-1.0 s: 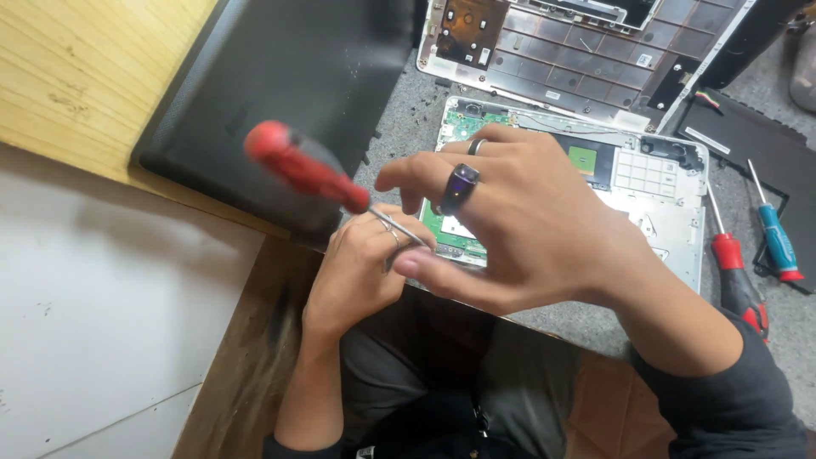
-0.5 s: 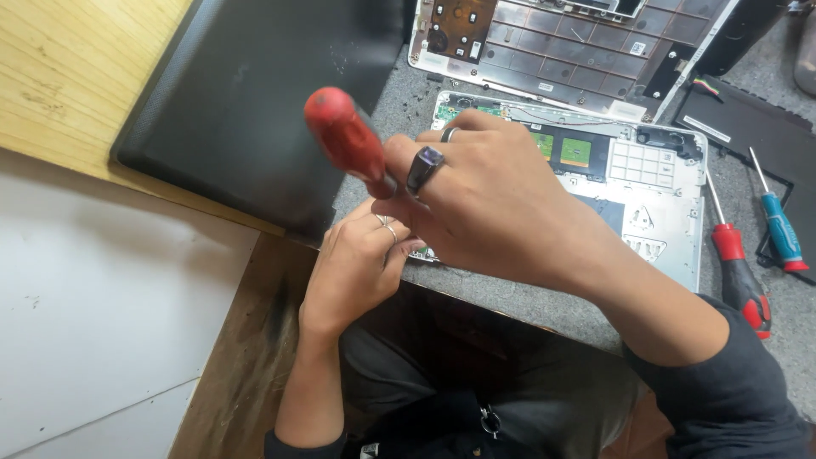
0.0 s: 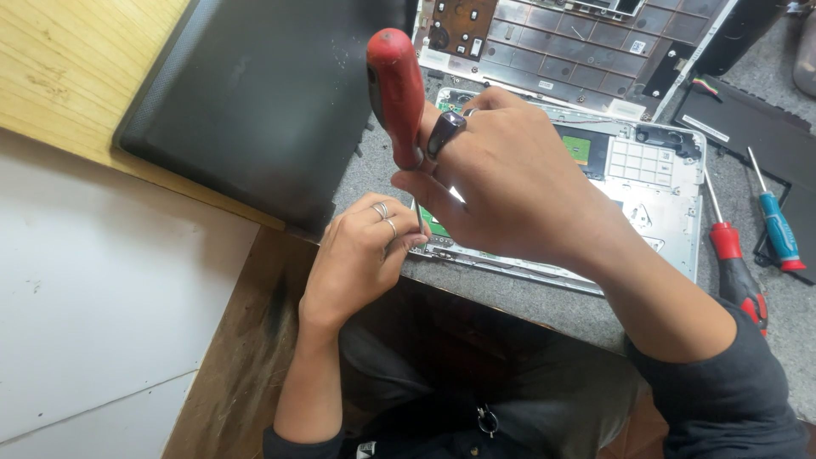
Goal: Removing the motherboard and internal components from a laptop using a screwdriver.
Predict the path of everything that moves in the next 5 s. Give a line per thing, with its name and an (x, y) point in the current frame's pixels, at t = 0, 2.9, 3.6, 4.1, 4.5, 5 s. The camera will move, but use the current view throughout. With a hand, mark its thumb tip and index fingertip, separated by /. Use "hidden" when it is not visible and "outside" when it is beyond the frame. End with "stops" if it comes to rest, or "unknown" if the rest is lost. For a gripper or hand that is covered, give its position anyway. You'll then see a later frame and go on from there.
long red-handled screwdriver: (404, 128) (442, 197) (762, 214) outside outside outside
left hand: (418, 232)/(411, 241) (438, 217)/(454, 207) (409, 203)/(419, 178) (574, 61)/(573, 56) (567, 110)/(566, 107) (550, 121)/(543, 106)
right hand: (401, 180)/(419, 155) (540, 165)/(542, 108) unknown

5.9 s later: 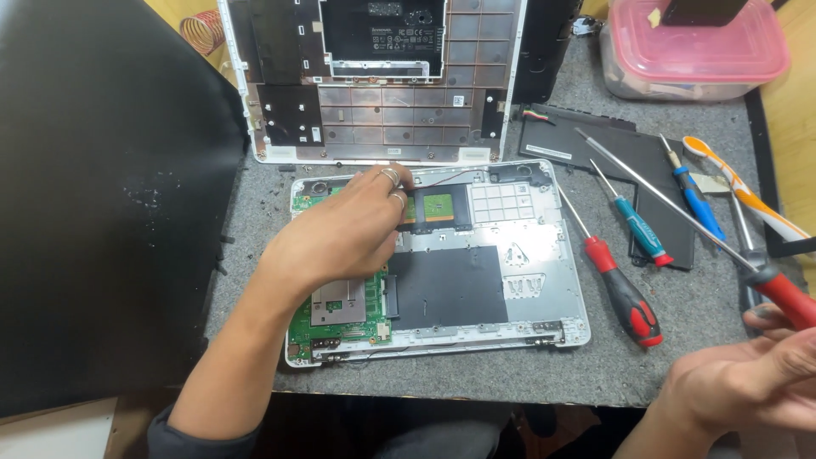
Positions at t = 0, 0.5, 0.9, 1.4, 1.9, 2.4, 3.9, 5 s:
long red-handled screwdriver: (773, 283) (748, 290) (722, 333) (718, 339) (713, 338) (701, 333) (631, 301) (714, 308)
touchpad module: (427, 208) (427, 208) (430, 209) (441, 210) (437, 202) (430, 203) (449, 225) (414, 179)
left hand: (383, 228)/(388, 226) (381, 222)/(377, 223) (383, 225)/(389, 229) (400, 222)/(429, 204) (397, 209)/(405, 217) (403, 233)/(404, 203) (422, 245)/(409, 239) (386, 151)/(378, 161)
right hand: outside/(803, 336) (809, 336)/outside (785, 379)/(808, 386) (786, 374)/(804, 381) (777, 376)/(800, 380) (762, 367)/(782, 371) (663, 322)/(708, 331) (771, 344)/(782, 366)

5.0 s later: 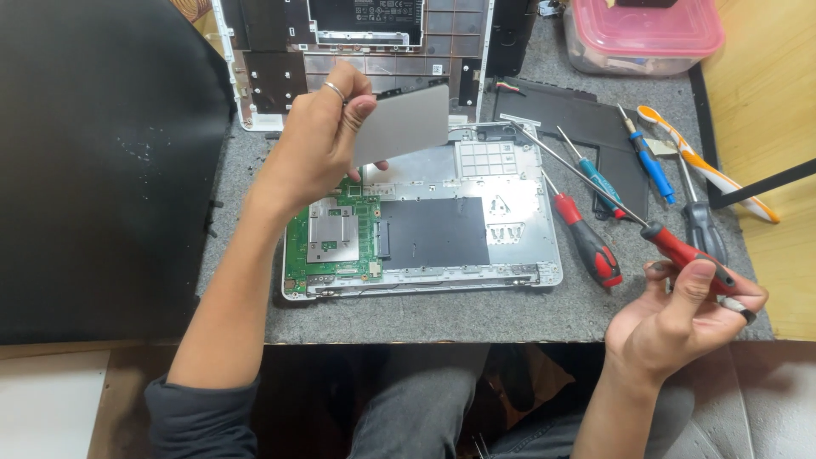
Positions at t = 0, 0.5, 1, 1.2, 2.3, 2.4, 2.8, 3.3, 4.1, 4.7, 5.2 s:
long red-handled screwdriver: (663, 240) (672, 241) (730, 261) (733, 260) (735, 265) (734, 263) (737, 263) (736, 263) (709, 266) (707, 256) (707, 259)
touchpad module: (399, 124) (413, 141) (411, 108) (473, 89) (561, 106) stops
left hand: (374, 93)/(366, 108) (376, 112)/(390, 111) (384, 116)/(416, 105) (463, 120)/(475, 85) (443, 154)/(454, 139) (441, 156)/(452, 138) (433, 160)/(448, 141) (418, 155)/(436, 139) (413, 128)/(410, 129) (419, 121)/(414, 100) (425, 136)/(426, 113)
right hand: (707, 261)/(718, 285) (713, 264)/(727, 287) (763, 293)/(761, 305) (765, 291)/(766, 304) (769, 296)/(771, 307) (770, 296)/(773, 307) (767, 293)/(774, 305) (770, 297)/(772, 305) (759, 286)/(743, 292) (757, 281)/(753, 287) (758, 287)/(751, 290)

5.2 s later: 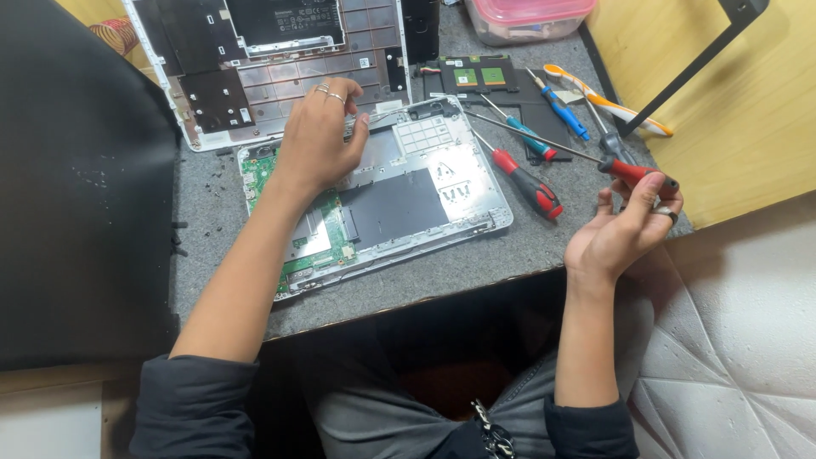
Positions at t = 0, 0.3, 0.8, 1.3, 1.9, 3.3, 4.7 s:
long red-handled screwdriver: (618, 168) (609, 176) (599, 184) (596, 187) (595, 171) stops
green motherboard: (310, 227) (310, 227) (310, 227) (310, 227) (310, 227) (310, 227) (294, 210)
left hand: (363, 118)/(359, 98) (361, 122)/(358, 104) (374, 141)/(376, 139) (432, 207)/(430, 209) (247, 114)/(247, 121) (248, 146)/(279, 148) (296, 169)/(286, 131)
right hand: (659, 178)/(657, 185) (652, 175)/(648, 185) (644, 176)/(642, 182) (644, 176)/(645, 176) (635, 173)/(643, 164) (635, 170)/(628, 169) (629, 173)/(614, 177)

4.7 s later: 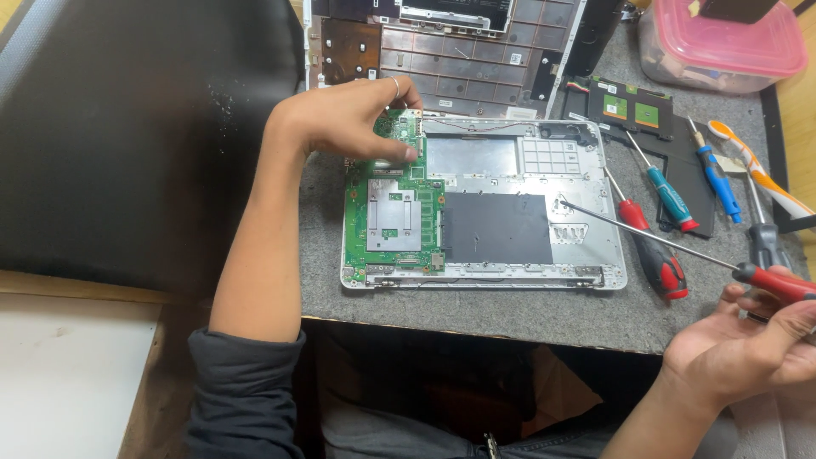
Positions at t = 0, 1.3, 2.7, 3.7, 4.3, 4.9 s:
long red-handled screwdriver: (759, 277) (757, 278) (753, 278) (750, 276) (742, 273) (737, 268)
green motherboard: (393, 199) (391, 205) (386, 193) (363, 202) (348, 210) (379, 285)
left hand: (412, 157)/(412, 113) (397, 161)/(408, 117) (415, 106)/(421, 105) (367, 123)/(424, 106) (389, 161)/(435, 138) (367, 275)/(406, 266)
right hand: outside/(782, 291) outside/(788, 292) (788, 306)/(775, 286) (783, 300)/(773, 281) (781, 290)/(766, 276) (770, 295)/(766, 275)

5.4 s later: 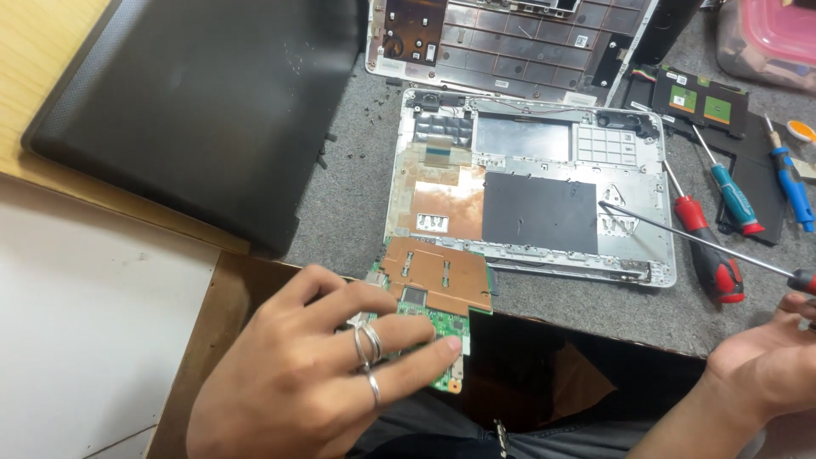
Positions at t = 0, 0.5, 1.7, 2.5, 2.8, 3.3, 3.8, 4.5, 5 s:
long red-handled screwdriver: (803, 280) hidden (811, 286) (766, 262) (622, 298) (571, 310) (449, 256) (471, 285) (478, 246)
green motherboard: (428, 306) (422, 329) (441, 180) (431, 161) (430, 158) (426, 160) (409, 157) (407, 133) (396, 146)
silver laptop chassis: (530, 186) (530, 186) (530, 186) (530, 186) (530, 186) (530, 186) (497, 191) (494, 178) (501, 166)
left hand: (411, 360)/(450, 348) (410, 392)/(429, 392) (457, 105)/(444, 104) (432, 73)/(420, 77) (428, 71)/(417, 73) (427, 70)/(422, 69) (411, 62)/(409, 77) (391, 38)/(391, 69) (345, 77)/(367, 105)

